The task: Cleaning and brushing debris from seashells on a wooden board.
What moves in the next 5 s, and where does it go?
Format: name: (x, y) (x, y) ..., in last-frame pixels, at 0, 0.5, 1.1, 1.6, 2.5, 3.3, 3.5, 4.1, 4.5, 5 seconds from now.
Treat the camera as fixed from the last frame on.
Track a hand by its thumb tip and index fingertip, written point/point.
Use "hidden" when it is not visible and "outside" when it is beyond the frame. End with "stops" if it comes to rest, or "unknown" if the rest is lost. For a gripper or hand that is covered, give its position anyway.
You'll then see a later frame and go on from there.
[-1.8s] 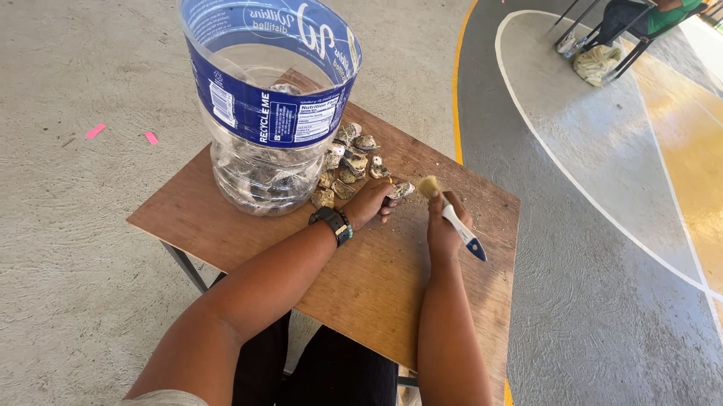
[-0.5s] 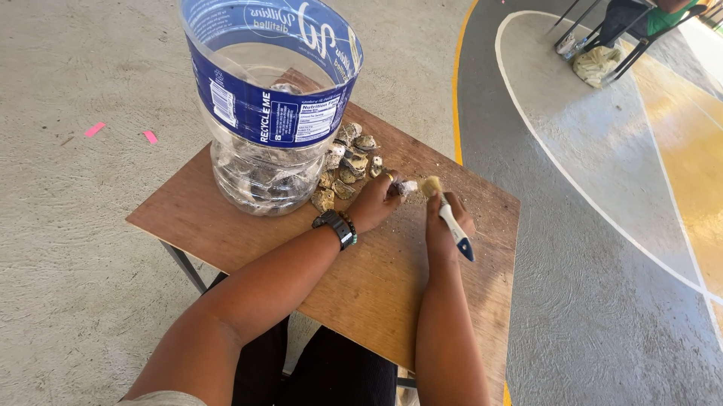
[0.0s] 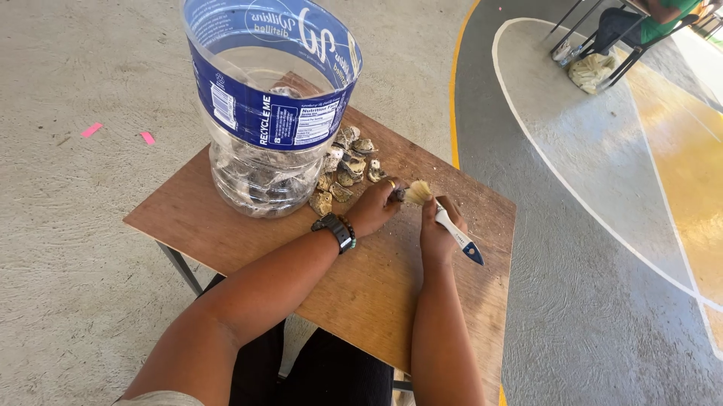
paintbrush with white and blue handle: (447, 222) (447, 224) (454, 226) (449, 229) (454, 223) (429, 232) (450, 225) (449, 221) (444, 223) (452, 223)
right hand: (430, 195)/(431, 206) (429, 198)/(429, 209) (439, 197)/(442, 199) (430, 199)/(429, 203) (440, 198)/(444, 200) (406, 208)/(406, 213) (432, 199)/(438, 203) (430, 199)/(433, 200) (424, 200)/(428, 201) (437, 199)/(437, 201)

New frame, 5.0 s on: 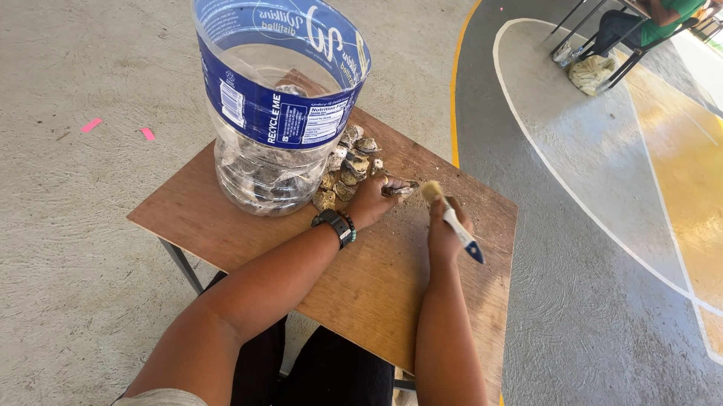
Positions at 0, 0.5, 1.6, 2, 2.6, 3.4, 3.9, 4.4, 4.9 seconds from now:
paintbrush with white and blue handle: (454, 221) (442, 220) (452, 223) (449, 227) (436, 227) (439, 233) (441, 230) (455, 237) (448, 245)
left hand: (402, 198)/(401, 188) (400, 196)/(402, 188) (399, 192)/(401, 184) (399, 192)/(402, 183) (400, 195)/(404, 180) (400, 201)/(404, 187) (396, 203)/(401, 197) (397, 203)/(399, 197) (398, 204)/(395, 204)
right hand: (440, 197)/(440, 200) (423, 197)/(420, 202) (434, 196)/(430, 201) (433, 197)/(434, 208) (417, 202)/(419, 203) (422, 205)/(419, 212) (429, 207)/(429, 209) (444, 209)/(439, 213) (436, 219)/(439, 213)

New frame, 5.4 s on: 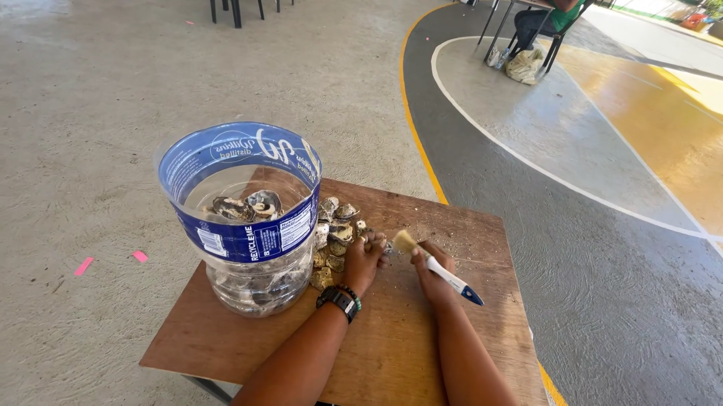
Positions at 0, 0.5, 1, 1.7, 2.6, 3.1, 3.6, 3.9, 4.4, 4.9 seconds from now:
paintbrush with white and blue handle: (438, 267) (433, 268) (424, 263) (448, 256) (449, 260) (441, 262) (438, 265) (452, 258) stops
right hand: (414, 248)/(411, 254) (406, 251)/(405, 251) (405, 251)/(405, 251) (428, 238)/(432, 237) (426, 239)/(425, 244) (419, 241)/(416, 244) (412, 245)/(412, 247) (432, 235)/(431, 239) (427, 234)/(425, 242) (426, 236)/(420, 238)

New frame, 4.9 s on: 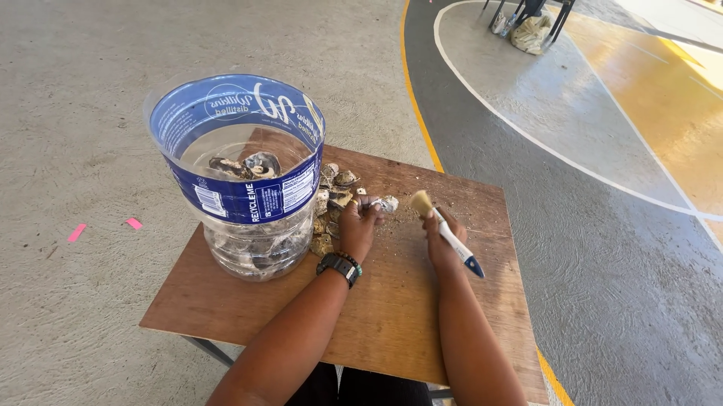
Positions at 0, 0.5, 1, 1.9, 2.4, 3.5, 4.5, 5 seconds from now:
paintbrush with white and blue handle: (448, 233) (439, 236) (444, 227) (421, 238) (422, 234) (428, 232) (435, 238) (432, 237)
right hand: (428, 210)/(422, 212) (419, 214)/(413, 221) (427, 209)/(423, 215) (400, 218)/(402, 216) (405, 215)/(405, 216) (408, 212)/(413, 209) (413, 213)/(410, 211) (406, 215)/(407, 212)

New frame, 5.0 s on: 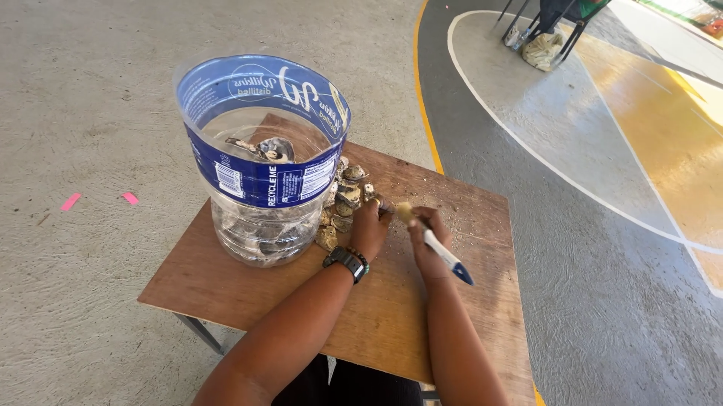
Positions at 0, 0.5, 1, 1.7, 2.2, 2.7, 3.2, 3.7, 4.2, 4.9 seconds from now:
right hand: (411, 218)/(412, 215) (406, 219)/(409, 214) (414, 215)/(413, 215) (421, 213)/(415, 215) (414, 218)/(409, 216) (410, 218)/(408, 214) (413, 217)/(412, 213) (415, 216)/(413, 216) (408, 219)/(409, 216) (429, 207)/(431, 208)

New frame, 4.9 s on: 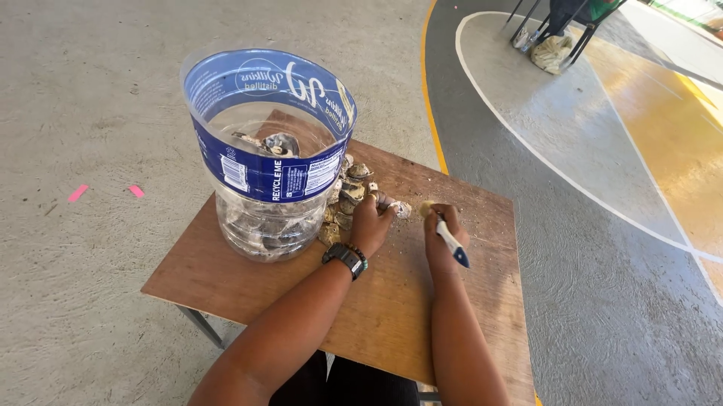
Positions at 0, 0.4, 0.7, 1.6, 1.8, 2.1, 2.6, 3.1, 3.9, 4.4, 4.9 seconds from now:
paintbrush with white and blue handle: (445, 232) (439, 233) (434, 240) (432, 241) (453, 236) (435, 236) (443, 233) stops
right hand: (432, 207)/(435, 209) (423, 212)/(427, 211) (411, 218)/(415, 215) (414, 217)/(415, 217) (441, 209)/(444, 208) (418, 215)/(416, 214) (425, 210)/(428, 210) (428, 211)/(432, 213) (426, 210)/(427, 212) (428, 208)/(432, 210) (430, 210)/(433, 210)

